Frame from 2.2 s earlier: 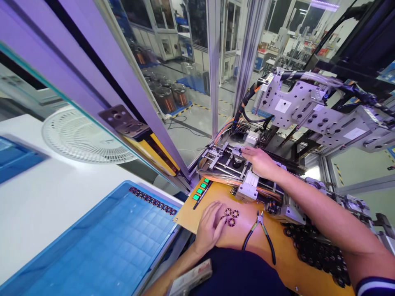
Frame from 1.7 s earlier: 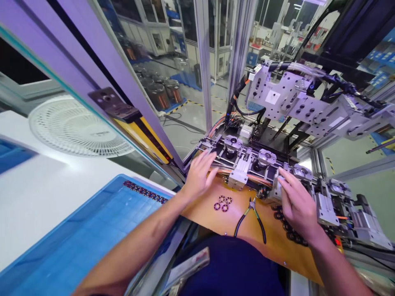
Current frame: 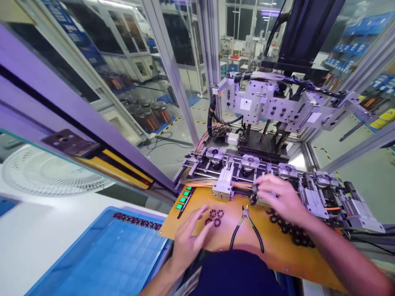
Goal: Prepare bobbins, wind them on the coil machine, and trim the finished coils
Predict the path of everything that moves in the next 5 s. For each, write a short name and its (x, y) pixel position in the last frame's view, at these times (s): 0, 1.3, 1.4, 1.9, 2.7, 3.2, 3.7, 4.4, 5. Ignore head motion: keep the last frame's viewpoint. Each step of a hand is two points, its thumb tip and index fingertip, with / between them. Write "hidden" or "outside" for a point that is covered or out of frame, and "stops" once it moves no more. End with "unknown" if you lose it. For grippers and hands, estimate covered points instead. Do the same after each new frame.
black ring bobbin: (254, 192) (251, 159) stops
black ring bobbin: hidden hidden hidden hidden (277, 221) (254, 248) (292, 175) (287, 167) (287, 169)
left hand: (212, 225)/(208, 208) (207, 220)/(203, 207) (208, 220)/(204, 207) (232, 188)/(234, 172) (254, 223)/(256, 204) (257, 260)/(259, 239) (211, 222)/(202, 202) (207, 220)/(198, 204) (207, 220)/(198, 204)
right hand: (257, 191)/(253, 193) (259, 163)/(250, 161) (260, 165)/(250, 162) (279, 172)/(266, 159) (277, 225)/(272, 223) (261, 259)/(256, 257) (292, 181)/(288, 182) (290, 169)/(286, 170) (298, 179)/(285, 171)

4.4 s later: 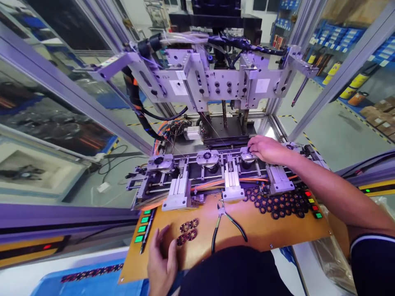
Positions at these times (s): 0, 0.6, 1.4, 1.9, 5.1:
black ring bobbin: hidden hidden (280, 217) (287, 241) (288, 148)
left hand: (175, 241)/(158, 228) (174, 242)/(158, 229) (240, 198)/(242, 180) (254, 168)/(256, 156) unknown
right hand: (252, 151)/(248, 154) (262, 160)/(248, 155) (281, 223)/(275, 220) (294, 246)/(287, 245) (298, 151)/(288, 150)

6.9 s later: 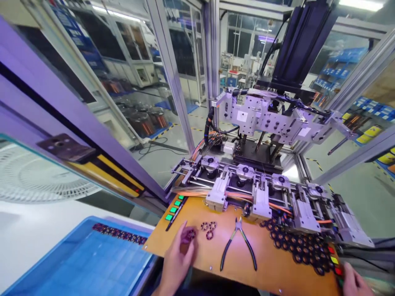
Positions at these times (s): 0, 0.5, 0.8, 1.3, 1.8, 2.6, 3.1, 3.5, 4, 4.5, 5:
red wire-wound coil: (189, 235) (189, 241) (189, 244) outside hidden outside outside outside outside outside outside

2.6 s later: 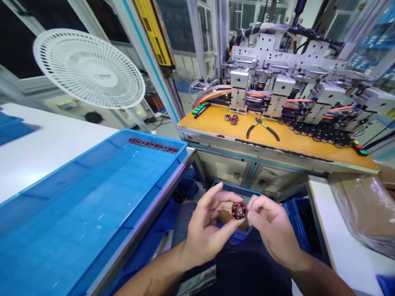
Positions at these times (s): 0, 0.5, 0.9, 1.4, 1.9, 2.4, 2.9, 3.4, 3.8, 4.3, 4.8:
red wire-wound coil: (239, 210) (231, 210) (233, 211) (236, 215) (244, 230) (236, 223) (235, 227) (237, 231) (233, 232) (231, 236) (233, 228)
left hand: (238, 222)/(220, 186) (232, 224)/(227, 194) (237, 230)/(239, 208) (237, 233)/(241, 212) (241, 248)/(247, 231) (235, 243)/(239, 221) (233, 248)/(238, 224) (238, 261)/(243, 225) (236, 261)/(244, 230) (231, 265)/(242, 237) (240, 254)/(243, 225)
right hand: (247, 216)/(250, 221) (248, 213)/(249, 222) (238, 213)/(246, 224) (243, 224)/(252, 230) (233, 221)/(242, 224) (239, 226)/(247, 227) (243, 228)/(246, 239) (246, 234)/(250, 246) (257, 250)/(258, 249) (247, 246)/(244, 241) (249, 230)/(244, 233)

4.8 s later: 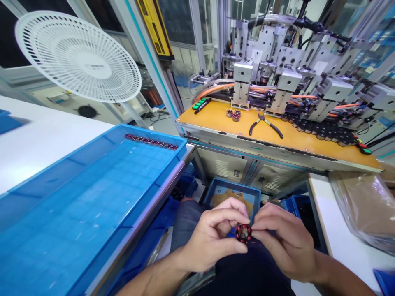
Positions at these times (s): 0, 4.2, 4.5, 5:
red wire-wound coil: (244, 233) (267, 222) (223, 219) (233, 210)
right hand: (257, 231)/(252, 234) (281, 231)/(272, 235) (240, 216)/(239, 227) (237, 222)/(242, 227)

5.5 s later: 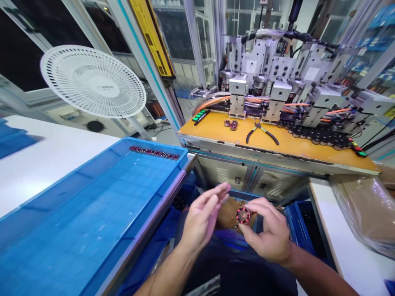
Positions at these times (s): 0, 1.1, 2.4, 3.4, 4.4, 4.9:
red wire-wound coil: (243, 215) (239, 219) (213, 211) (221, 209) (219, 211) (220, 215)
green and black cutting pliers: (259, 130) (259, 130) (256, 128) (244, 235) (246, 226) (249, 237)
left hand: (218, 202)/(222, 196) (240, 228)/(245, 214) (211, 221)/(216, 216) (220, 219)/(224, 211) (217, 221)/(221, 216) (216, 226)/(203, 218)
right hand: (242, 221)/(243, 211) (253, 222)/(252, 228) (243, 137)/(259, 125) (254, 271)/(247, 224) (242, 247)/(234, 227) (256, 274)/(241, 229)

